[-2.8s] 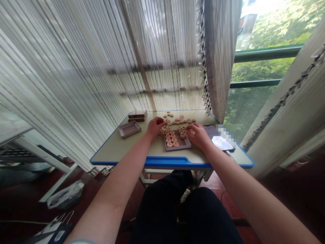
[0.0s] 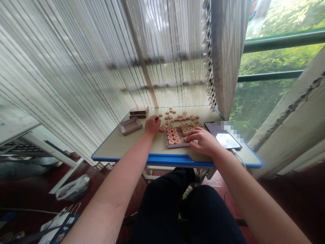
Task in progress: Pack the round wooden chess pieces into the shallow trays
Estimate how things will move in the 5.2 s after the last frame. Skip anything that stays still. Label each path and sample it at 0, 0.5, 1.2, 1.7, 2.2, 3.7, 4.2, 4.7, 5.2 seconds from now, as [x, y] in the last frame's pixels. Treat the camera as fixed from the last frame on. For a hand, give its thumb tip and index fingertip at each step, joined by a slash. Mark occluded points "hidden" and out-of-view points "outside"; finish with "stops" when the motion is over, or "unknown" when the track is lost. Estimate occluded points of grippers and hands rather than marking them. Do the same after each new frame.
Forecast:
round wooden chess piece: hidden hidden hidden hidden hidden [180, 127] [186, 137] stops
left hand: [159, 119]/[159, 120] [159, 119]/[159, 120] [158, 118]/[158, 120] [155, 121]/[157, 119] [166, 123]/[168, 123] [178, 127]/[178, 123] [159, 120]/[159, 118] stops
right hand: [191, 142]/[186, 142] [191, 141]/[186, 141] [190, 142]/[184, 140] [193, 136]/[187, 135] [192, 133]/[188, 132] [183, 134]/[181, 128] [186, 138]/[190, 136] stops

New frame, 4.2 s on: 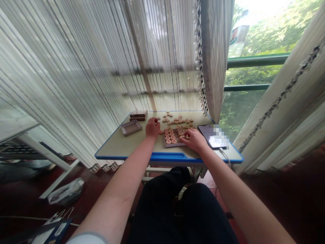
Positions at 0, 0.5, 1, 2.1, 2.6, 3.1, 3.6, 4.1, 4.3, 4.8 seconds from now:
right hand: [182, 138]/[185, 137] [181, 138]/[184, 137] [182, 137]/[183, 137] [190, 131]/[189, 130] [188, 131]/[188, 131] [186, 132]/[187, 132] [187, 138]/[182, 132] [186, 142]/[181, 130] stops

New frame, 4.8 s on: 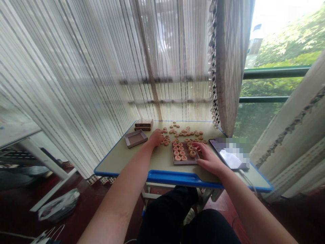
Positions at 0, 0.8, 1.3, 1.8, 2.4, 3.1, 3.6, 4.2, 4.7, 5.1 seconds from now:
round wooden chess piece: hidden [161, 135] [178, 136] [185, 140] [194, 149] [193, 158] stops
left hand: [161, 136]/[165, 133] [162, 137]/[161, 135] [180, 137]/[179, 136] [185, 142]/[184, 140] [181, 137]/[179, 138] [168, 134]/[164, 135] stops
right hand: [200, 160]/[192, 146] [200, 160]/[192, 147] [199, 150]/[196, 143] [192, 149]/[188, 142] [195, 151]/[195, 147] [195, 160]/[195, 159] [194, 160]/[193, 160] [193, 160]/[191, 160] [195, 162]/[190, 162] [196, 162]/[191, 162]

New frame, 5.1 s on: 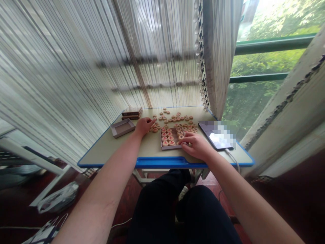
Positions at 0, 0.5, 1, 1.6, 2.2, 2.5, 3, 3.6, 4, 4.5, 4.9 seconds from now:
left hand: [156, 120]/[152, 124] [154, 119]/[151, 124] [153, 119]/[151, 123] [153, 119]/[151, 123] [153, 119]/[151, 123] [153, 119]/[151, 123] [153, 119]/[151, 122] [153, 121]/[153, 119] [154, 124]/[156, 121] [153, 121]/[155, 120] [150, 123]/[153, 121]
right hand: [183, 145]/[179, 145] [182, 147]/[177, 145] [182, 148]/[178, 146] [184, 147]/[181, 147] [189, 144]/[184, 143] [186, 145]/[182, 146] [185, 147]/[181, 146] [186, 145]/[180, 139] [185, 119]/[179, 115] [186, 120]/[181, 116] [187, 122]/[184, 119]

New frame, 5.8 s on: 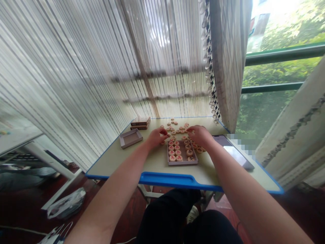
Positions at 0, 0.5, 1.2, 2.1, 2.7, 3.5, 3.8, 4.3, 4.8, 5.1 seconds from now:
round wooden chess piece: [168, 135] [173, 133] [185, 143] [190, 157] [190, 158] [190, 157] [190, 157] hidden hidden hidden
left hand: [169, 137]/[167, 135] [172, 136]/[173, 132] [151, 125]/[152, 123] [151, 128]/[152, 124] [152, 128]/[153, 124] [171, 148]/[173, 143] [179, 155]/[181, 150] [197, 171]/[190, 163] [198, 170]/[193, 160] [197, 168]/[193, 158]
right hand: [189, 133]/[186, 131] [176, 137]/[173, 133] [187, 147]/[186, 143] [193, 160]/[190, 155] [193, 161]/[191, 158] [190, 159]/[194, 159] [191, 157]/[193, 156] [196, 153]/[199, 155] [195, 154]/[198, 155] [196, 152]/[197, 154]

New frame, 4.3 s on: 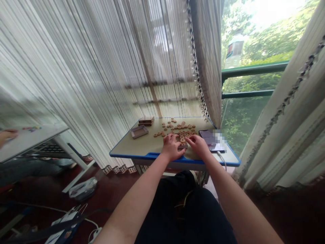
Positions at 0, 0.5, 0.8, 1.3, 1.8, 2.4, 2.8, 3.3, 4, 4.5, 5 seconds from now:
left hand: [186, 150]/[182, 146] [187, 150]/[184, 144] [186, 148]/[184, 143] [183, 146]/[181, 142] [168, 139]/[166, 134] [165, 124]/[167, 120] [164, 125]/[165, 123] [166, 127]/[166, 127] [157, 119]/[160, 122] [158, 119]/[165, 124] [165, 121]/[166, 123]
right hand: [186, 139]/[189, 142] [186, 140]/[188, 142] [186, 139]/[188, 141] [185, 140]/[187, 140] [183, 144]/[184, 142] [185, 143]/[185, 140] [187, 141]/[186, 139] [193, 118]/[194, 114] [182, 125]/[183, 127] [183, 126]/[183, 126] [184, 128]/[182, 127]

